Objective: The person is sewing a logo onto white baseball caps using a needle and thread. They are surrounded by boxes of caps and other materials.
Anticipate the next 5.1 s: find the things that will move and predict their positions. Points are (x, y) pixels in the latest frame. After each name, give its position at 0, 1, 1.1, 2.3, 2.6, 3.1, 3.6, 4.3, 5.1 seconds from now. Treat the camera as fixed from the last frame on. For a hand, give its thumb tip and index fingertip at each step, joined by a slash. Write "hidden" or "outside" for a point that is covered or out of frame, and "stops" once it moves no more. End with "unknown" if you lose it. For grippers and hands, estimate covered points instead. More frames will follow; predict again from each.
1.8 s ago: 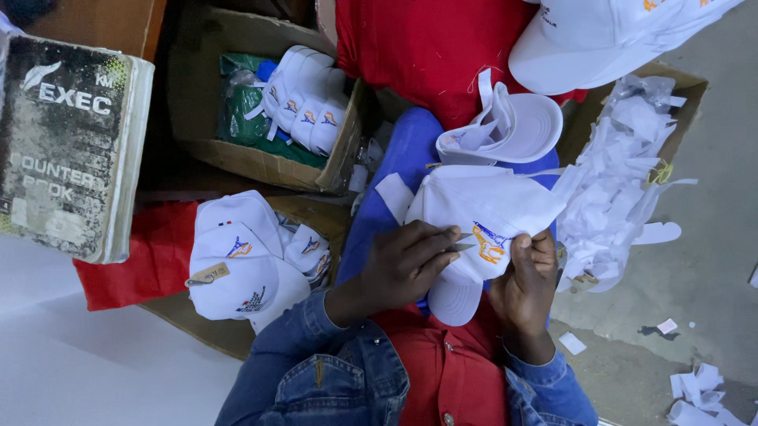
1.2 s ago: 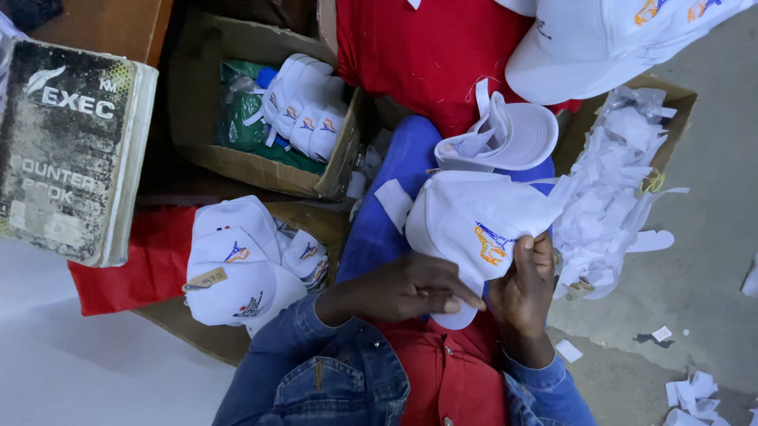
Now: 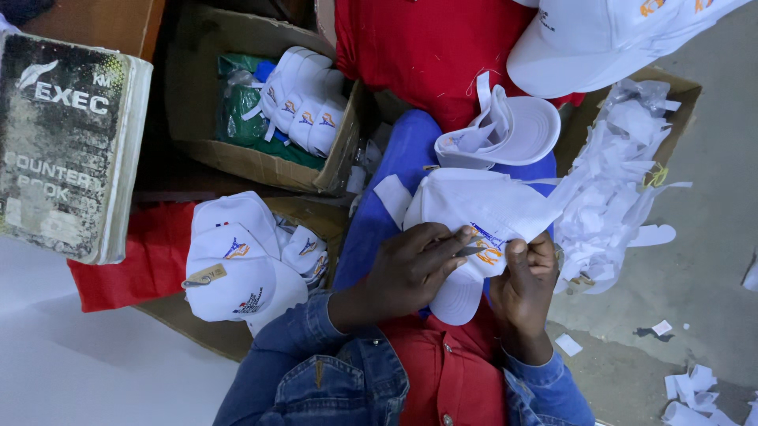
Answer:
small metal blade: (470, 251) (466, 257) (466, 256) (470, 246) (465, 255) (464, 254) (463, 253) (459, 243) (452, 248)
left hand: (460, 256)/(474, 232) (464, 254)/(477, 237) (459, 253)/(476, 239) (461, 252)/(470, 236) (463, 253)/(474, 244) (473, 309)/(495, 315) (472, 251)/(479, 242) (449, 251)/(464, 213) (452, 243)/(467, 222)
right hand: (520, 242)/(514, 236) (518, 242)/(512, 235) (517, 245)/(511, 238) (516, 244)/(512, 236) (507, 249)/(510, 239) (519, 247)/(509, 240) (505, 251)/(508, 246) (508, 244)/(507, 239) (507, 242)/(507, 233)

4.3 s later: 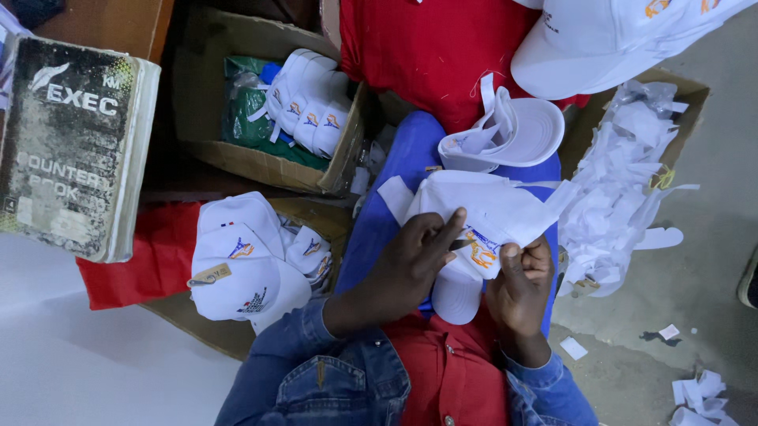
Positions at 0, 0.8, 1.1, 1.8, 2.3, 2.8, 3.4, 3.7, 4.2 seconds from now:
white baseball cap with logo: (482, 224) (482, 224) (499, 230) (475, 231) (474, 231) (469, 228) stops
small metal blade: (461, 244) (454, 249) (439, 235) (418, 215) hidden hidden hidden hidden hidden
white embroidery backing piece: hidden hidden hidden (421, 244) (425, 232) (419, 237) (423, 222) (421, 236) (422, 234)
left hand: (451, 252)/(465, 214) (454, 244)/(468, 223) (432, 238)/(438, 204) (416, 214)/(427, 211) (412, 205)/(424, 199) (422, 214)/(427, 214) (417, 222)/(413, 217) (416, 263)/(432, 252) (403, 236)/(415, 229)
right hand: (510, 245)/(509, 240) (509, 243)/(509, 235) (551, 260)/(559, 257) (439, 262)/(433, 229) (438, 244)/(439, 223) (407, 236)/(427, 210) (418, 228)/(425, 222) (421, 230)/(428, 219) (428, 220)/(424, 211)

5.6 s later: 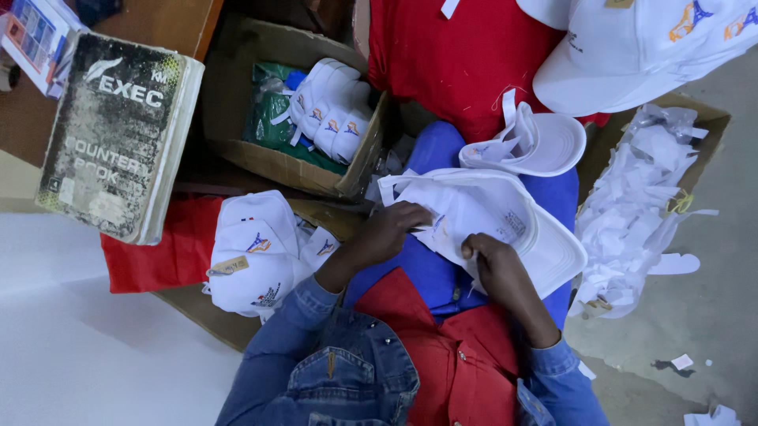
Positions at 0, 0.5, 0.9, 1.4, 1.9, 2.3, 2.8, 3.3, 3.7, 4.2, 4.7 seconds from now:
white baseball cap with logo: (488, 225) (488, 224) (495, 227) (507, 241) (507, 244) (510, 243) (513, 244) (515, 240) (514, 241) (512, 239) (504, 239)
small metal blade: hidden hidden (430, 235) (439, 252) (452, 274) (433, 251) (424, 270) hidden hidden hidden hidden
white embroidery backing piece: (441, 225) (433, 223) (419, 256) (453, 279) (469, 287) (434, 270) (413, 291) (423, 279) (428, 277) (465, 264) (423, 268)
left hand: (411, 223)/(435, 221) (422, 238)/(430, 240) (441, 248)/(434, 244) (453, 281)/(457, 274) (477, 280)/(472, 284) (446, 249)/(445, 251) (447, 276)/(446, 279) (447, 268)/(447, 257) (449, 264)/(449, 256) (459, 259)/(462, 253) (447, 245)/(447, 230)
right hand: (475, 252)/(464, 252) (444, 255)/(440, 242) (453, 261)/(449, 251) (469, 285)/(467, 282) (479, 290)/(476, 285) (470, 279)/(466, 268) (476, 275)/(463, 266) (467, 271)/(457, 266) (464, 273)/(460, 263) (467, 265)/(465, 256) (445, 294)/(453, 261)

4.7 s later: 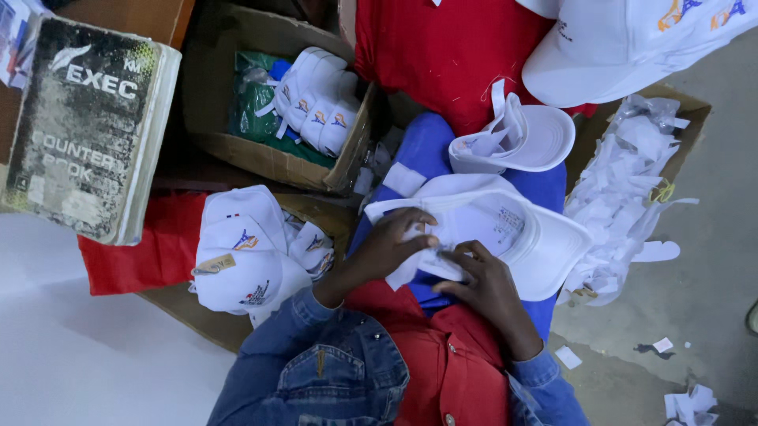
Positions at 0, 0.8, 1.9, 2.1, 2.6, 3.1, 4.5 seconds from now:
white baseball cap with logo: (493, 232) (481, 220) (475, 223) (476, 224) (477, 224) (476, 225) (478, 200)
small metal blade: hidden (397, 207) (409, 246) (413, 246) (413, 248) (413, 245) hidden
white embroidery backing piece: (412, 263) (663, 204) hidden hidden hidden hidden hidden
left hand: (436, 239)/(436, 224) (401, 225)/(406, 195) (403, 251)/(402, 250) (406, 251)/(405, 253) (406, 253)/(404, 254) (409, 249)/(406, 252) (465, 248)/(462, 192)
right hand: (435, 288)/(442, 255) (666, 216)/(669, 223) (420, 243)/(419, 240) (422, 244)/(419, 241) (421, 242)/(421, 242) (422, 241)/(423, 241) (457, 235)/(464, 196)

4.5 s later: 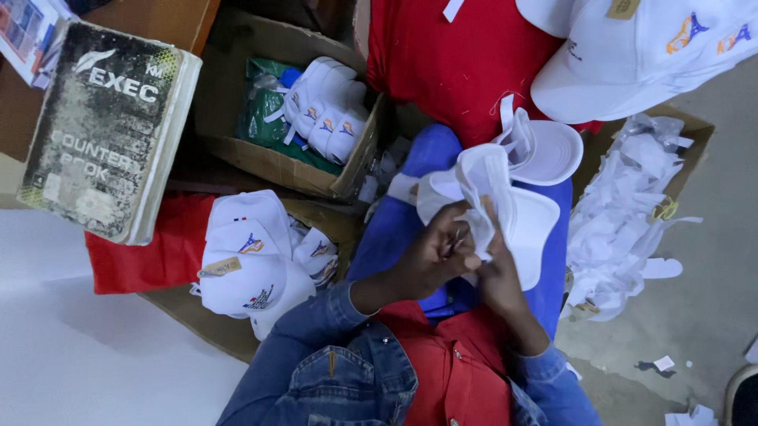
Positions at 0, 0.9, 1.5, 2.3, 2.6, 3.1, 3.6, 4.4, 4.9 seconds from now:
white baseball cap with logo: (491, 213) (510, 241) (465, 228) (259, 259) (248, 274) stops
white baseball cap with logo: (535, 149) (535, 149) (535, 149) (535, 149) (525, 164) (484, 229) (506, 225) (485, 224) (485, 227)
small metal blade: hidden (424, 192) hidden hidden hidden hidden hidden (483, 251) (488, 256)
left hand: (477, 260)/(474, 205) (436, 194)/(445, 169) (392, 181)/(391, 191) (214, 219)/(218, 219) (395, 218)/(398, 206) (451, 210)/(447, 213) (478, 245)/(491, 223) (479, 264)/(487, 237) (484, 262)/(490, 247)
right hand: (469, 246)/(475, 208) (571, 266)/(539, 223) (562, 244)/(540, 270) (503, 203)/(524, 177) (512, 194)/(520, 194) (477, 295)/(463, 278) (504, 264)/(464, 239) (525, 241)/(501, 245) (524, 252)/(498, 273)

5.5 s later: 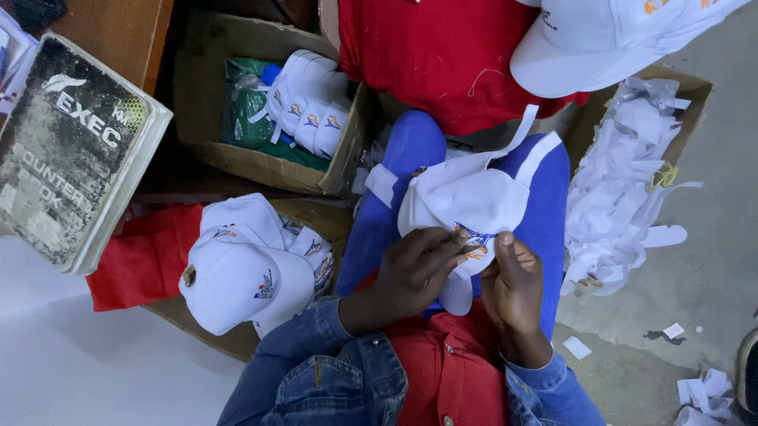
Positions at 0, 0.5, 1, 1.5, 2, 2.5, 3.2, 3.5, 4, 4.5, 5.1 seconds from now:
white baseball cap with logo: (465, 217) (465, 216) (465, 218) (464, 217) (463, 214) (462, 214) (458, 215) (459, 216) (458, 216) (460, 215) (449, 197)
small metal blade: (465, 248) (465, 245) (461, 249) (461, 248) (458, 247) (458, 248) (458, 241) (455, 239) (451, 242) hidden hidden
left hand: (464, 256)/(468, 235) (458, 249)/(467, 242) (458, 248)/(467, 240) (458, 246)/(467, 233) (457, 254)/(466, 236) (449, 255)/(461, 242) (450, 249)/(458, 240) (449, 248)/(453, 235) (447, 244)/(457, 235) (432, 232)/(445, 202) (458, 272)/(489, 255)
right hand: (505, 228)/(474, 250) (504, 233)/(477, 250) (505, 243)/(480, 253) (504, 233)/(474, 240) (513, 231)/(478, 234) (509, 232)/(475, 235) (504, 231)/(468, 229) (505, 231)/(469, 227) (504, 231)/(469, 225) (507, 224)/(475, 223) (429, 239)/(435, 239)

